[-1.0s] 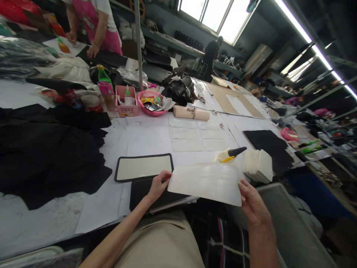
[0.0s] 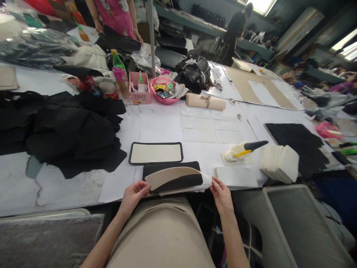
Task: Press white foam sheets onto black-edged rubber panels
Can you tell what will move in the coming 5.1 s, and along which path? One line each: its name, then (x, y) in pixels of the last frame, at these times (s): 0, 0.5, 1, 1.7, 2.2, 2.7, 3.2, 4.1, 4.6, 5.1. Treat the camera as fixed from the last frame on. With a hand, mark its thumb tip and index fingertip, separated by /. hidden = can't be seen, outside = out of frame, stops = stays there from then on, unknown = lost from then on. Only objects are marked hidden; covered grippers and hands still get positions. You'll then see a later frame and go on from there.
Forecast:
left hand: (150, 186)/(148, 189) (147, 183)/(144, 186) (148, 182)/(144, 185) (151, 179)/(146, 183) (150, 178)/(147, 182) (149, 178)/(147, 182) (150, 178)/(146, 182) (149, 179)/(146, 183) (150, 179)/(146, 183) (145, 177)/(141, 182)
right hand: (213, 181)/(213, 178) (205, 175)/(204, 179) (201, 172)/(200, 174) stops

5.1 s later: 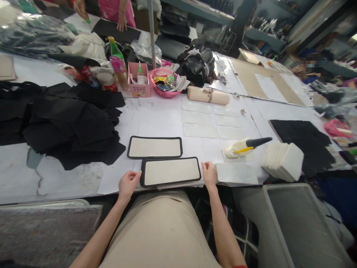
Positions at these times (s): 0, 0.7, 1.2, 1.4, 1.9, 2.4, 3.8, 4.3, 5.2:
white foam sheet: (172, 171) (172, 171) (172, 171) (172, 171) (172, 171) (172, 171) (171, 173) (159, 149) (155, 147)
black rubber panel: (171, 172) (171, 172) (171, 172) (171, 172) (171, 172) (171, 172) (171, 173) (159, 150) (155, 148)
left hand: (143, 171)/(139, 176) (165, 175)/(166, 161) (161, 175)/(159, 160) unknown

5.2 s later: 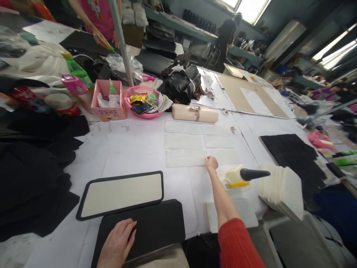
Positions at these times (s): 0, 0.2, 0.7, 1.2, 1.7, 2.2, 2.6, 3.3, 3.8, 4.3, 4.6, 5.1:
white foam sheet: (185, 158) (185, 158) (186, 158) (203, 171) outside (185, 248) (166, 235) (144, 250) (138, 251) (139, 245) (139, 240) (141, 234)
left hand: (135, 231)/(138, 223) (134, 233)/(137, 224) (134, 233)/(136, 224) (135, 231)/(136, 226) (160, 225)/(158, 217) (144, 233)/(147, 227) (118, 247)/(118, 234) outside outside (86, 267)/outside (90, 263)/(87, 264) (95, 256)/(91, 258)
right hand: (207, 159)/(206, 159) (206, 159)/(207, 160) (206, 159)/(207, 159) (224, 173)/(227, 172) (258, 259)/(256, 246) outside/(238, 247) (223, 260)/(227, 249) (206, 247)/(205, 234) (190, 244)/(192, 237) (182, 226)/(184, 226) (182, 219)/(181, 220) (182, 216)/(181, 216)

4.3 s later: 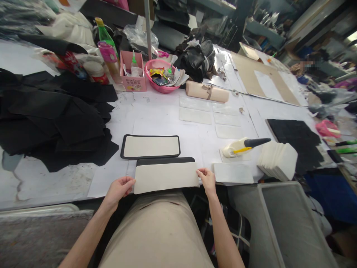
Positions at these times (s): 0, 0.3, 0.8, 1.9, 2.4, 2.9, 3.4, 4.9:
left hand: (136, 179)/(133, 184) (138, 178)/(134, 181) (140, 176)/(136, 179) (140, 175)/(138, 177) (139, 175)/(138, 177) (141, 174)/(138, 177) (140, 174)/(139, 177) (163, 175)/(166, 162)
right hand: (197, 170)/(198, 171) (196, 168)/(195, 169) (195, 167)/(195, 168) (195, 166)/(195, 167) (195, 166)/(194, 167) (195, 167)/(194, 168) (195, 167)/(194, 168) (166, 171)/(168, 159)

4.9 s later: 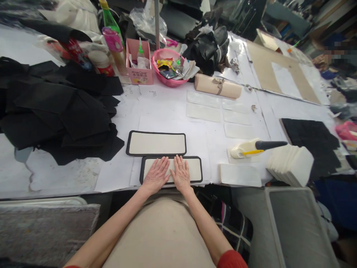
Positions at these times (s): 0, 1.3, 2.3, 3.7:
white foam sheet: (172, 170) (172, 170) (172, 170) (159, 142)
black rubber panel: (171, 170) (171, 170) (171, 170) (159, 143)
left hand: (168, 174)/(171, 161) (161, 175)/(160, 159) (153, 177)/(151, 162) (131, 142)/(128, 141)
right hand: (172, 169)/(174, 158) (183, 170)/(187, 158) (187, 170)/(193, 159) (187, 144)/(189, 142)

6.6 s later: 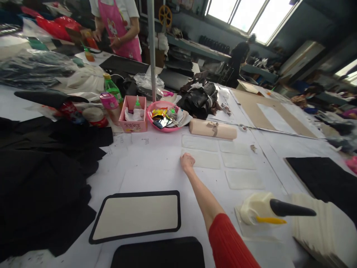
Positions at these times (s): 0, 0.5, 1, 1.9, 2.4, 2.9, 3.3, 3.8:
white foam sheet: (202, 159) (202, 159) (209, 168) outside outside outside outside outside
right hand: (183, 157)/(184, 158) (184, 157)/(183, 157) (215, 172)/(214, 173) unknown

